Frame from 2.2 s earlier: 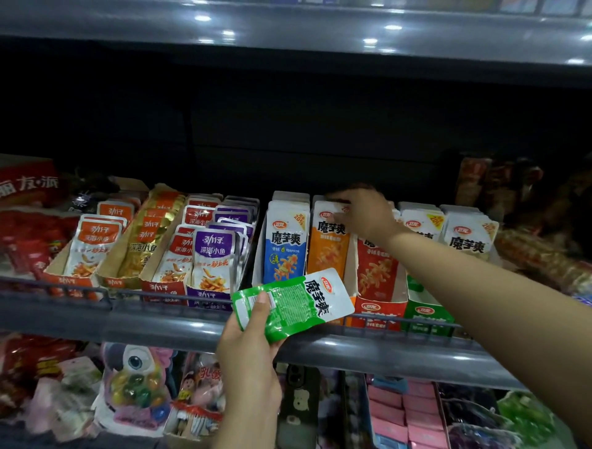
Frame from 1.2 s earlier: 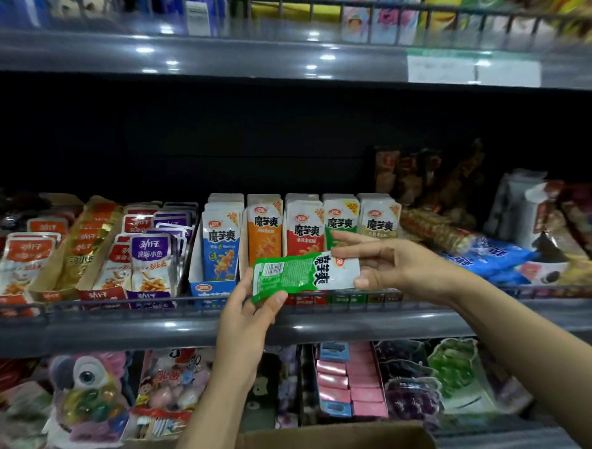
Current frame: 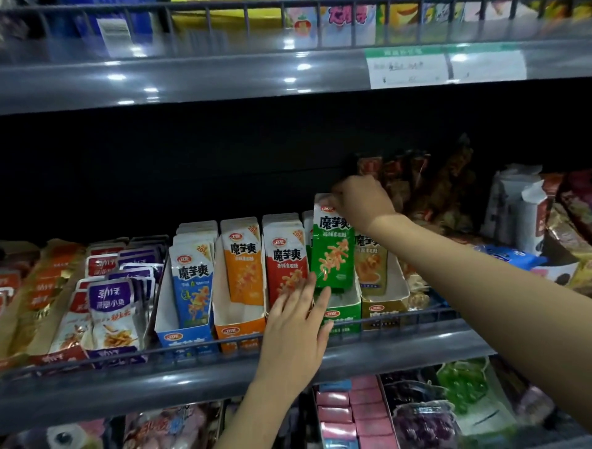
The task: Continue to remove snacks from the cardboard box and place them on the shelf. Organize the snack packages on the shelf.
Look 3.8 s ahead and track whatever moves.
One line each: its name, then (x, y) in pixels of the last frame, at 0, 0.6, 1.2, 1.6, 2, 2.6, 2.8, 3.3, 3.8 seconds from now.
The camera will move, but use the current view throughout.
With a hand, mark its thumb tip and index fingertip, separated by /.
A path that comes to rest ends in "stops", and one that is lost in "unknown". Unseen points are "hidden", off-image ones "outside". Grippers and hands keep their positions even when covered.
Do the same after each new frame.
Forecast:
green snack packet: (332, 243) (324, 253) (323, 260) stops
left hand: (328, 321)/(321, 294) (331, 326)/(322, 294) outside/(373, 422) outside outside outside outside outside outside
right hand: (328, 197)/(337, 206) (332, 236)/(328, 211) outside outside outside outside outside outside outside

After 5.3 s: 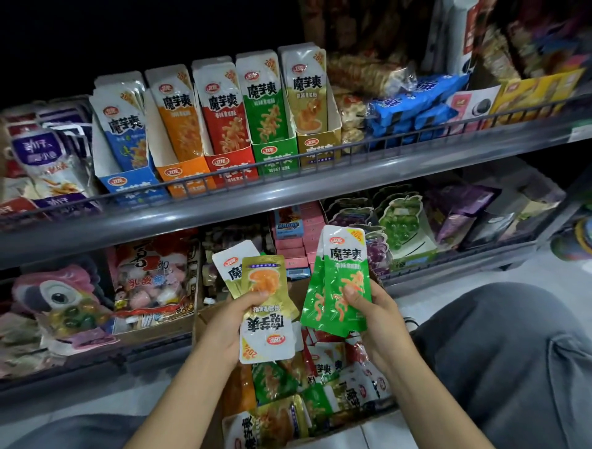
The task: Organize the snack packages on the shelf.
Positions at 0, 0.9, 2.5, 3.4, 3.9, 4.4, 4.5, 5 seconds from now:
small stack of green snack packets: (339, 280) (310, 261) (266, 108) (251, 89) stops
gold snack packet: (265, 309) (274, 270) (223, 180) (285, 163) (292, 170) (313, 180) (315, 180) (316, 197)
gold snack packet: (236, 267) (248, 220) (185, 118) (224, 180) (223, 191) (248, 215) (247, 215) (251, 223)
green snack packet: hidden hidden hidden hidden (213, 181) (245, 187) (245, 187) (250, 192)
left hand: (272, 298)/(273, 289) (298, 260)/(291, 241) (224, 157)/(231, 147) (204, 125)/(255, 161) (198, 126)/(249, 166) (274, 189)/(263, 157) (273, 190)/(262, 154) (278, 197)/(266, 156)
right hand: (342, 289)/(338, 278) (306, 269)/(309, 240) (267, 76)/(262, 50) (295, 157)/(295, 152) (303, 156)/(296, 148) (297, 137)/(294, 167) (292, 151)/(292, 169) (289, 175)/(291, 183)

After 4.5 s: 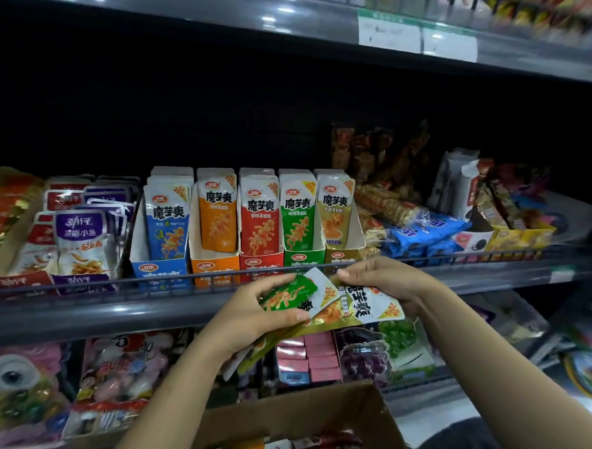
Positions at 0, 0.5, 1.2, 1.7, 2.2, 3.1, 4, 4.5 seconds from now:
gold snack packet: (352, 305) (350, 321) (333, 261) (321, 283) (319, 272) (338, 204) hidden hidden
gold snack packet: (282, 331) (283, 339) (303, 307) (321, 283) (319, 272) (338, 204) (336, 220) (336, 220)
green snack packet: (283, 301) (285, 305) (268, 315) (272, 316) (281, 311) (282, 273) (285, 283) (317, 287)
left hand: (315, 313)/(301, 268) (315, 317)/(304, 270) (296, 299)/(280, 259) (304, 279)/(278, 253) (307, 289)/(286, 253) (282, 233)/(276, 216) (287, 245)/(280, 243) (298, 255)/(301, 248)
right hand: (336, 277)/(327, 287) (328, 296)/(324, 300) (321, 277)/(324, 266) (327, 263)/(324, 250) (322, 251)/(319, 253) (343, 196)/(345, 179) (326, 211)/(322, 211) (321, 249)/(324, 255)

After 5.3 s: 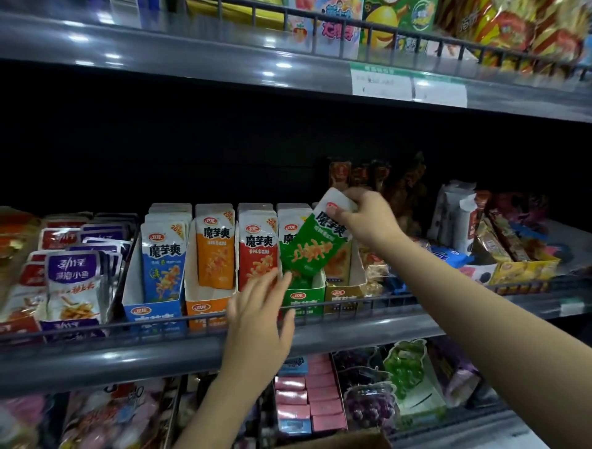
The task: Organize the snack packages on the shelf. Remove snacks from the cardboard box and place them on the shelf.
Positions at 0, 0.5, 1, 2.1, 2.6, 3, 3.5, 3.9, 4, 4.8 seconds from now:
green snack packet: (317, 235) (301, 251) (298, 248) (297, 244) stops
left hand: (291, 307)/(287, 270) (296, 320)/(295, 277) (293, 333)/(295, 288) outside outside outside outside outside outside outside/(280, 437)
right hand: (327, 202)/(337, 194) (293, 222)/(295, 208) (313, 252)/(313, 226) outside outside outside outside outside outside outside

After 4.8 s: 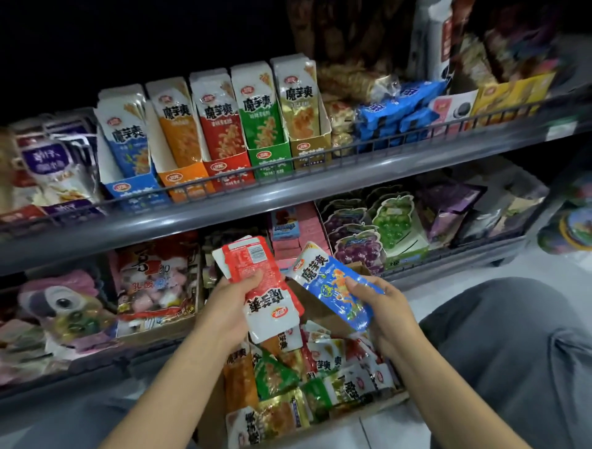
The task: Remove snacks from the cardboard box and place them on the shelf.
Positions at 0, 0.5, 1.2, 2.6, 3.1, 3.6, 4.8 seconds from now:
blue snack packet: (335, 286) (299, 230) (232, 186) (126, 138) stops
red snack packet: (260, 287) (251, 236) (188, 199) (89, 197) (169, 189) (241, 133) (223, 190)
red snack packet: (228, 264) (220, 210) (165, 164) (41, 186) (136, 183) (208, 207) (245, 186)
left hand: (266, 275)/(266, 265) (259, 216)/(253, 206) (212, 188)/(198, 172) (98, 175)/(87, 174) (186, 179)/(174, 162) (180, 154)/(222, 163) (223, 172)/(221, 176)
right hand: (342, 285)/(350, 286) (294, 233)/(288, 216) (221, 146)/(231, 139) (114, 104)/(112, 92) (175, 163)/(184, 167) (252, 97)/(257, 116) (242, 205)/(227, 166)

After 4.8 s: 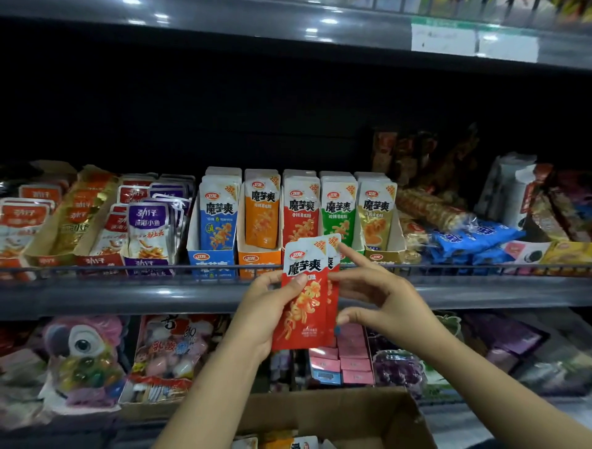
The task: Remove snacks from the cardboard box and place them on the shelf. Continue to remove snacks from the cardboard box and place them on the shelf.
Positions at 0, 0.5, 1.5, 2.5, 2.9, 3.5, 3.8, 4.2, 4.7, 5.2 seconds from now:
red snack packet: (305, 293) (312, 283) (302, 218) stops
red snack packet: (326, 293) (316, 286) (302, 218) hidden hidden hidden hidden hidden hidden hidden
bunch of gold and orange snack packets: hidden hidden hidden hidden hidden outside outside outside outside (358, 445)
left hand: (311, 276)/(301, 273) (305, 259)/(305, 256) (307, 216)/(289, 196) (339, 342)/(328, 308) outside/(370, 441) outside outside outside outside (346, 410)/(345, 414)
right hand: (334, 323)/(324, 277) (319, 288)/(321, 254) (320, 282)/(318, 249) (364, 385)/(361, 347) outside outside outside outside outside outside/(407, 426)

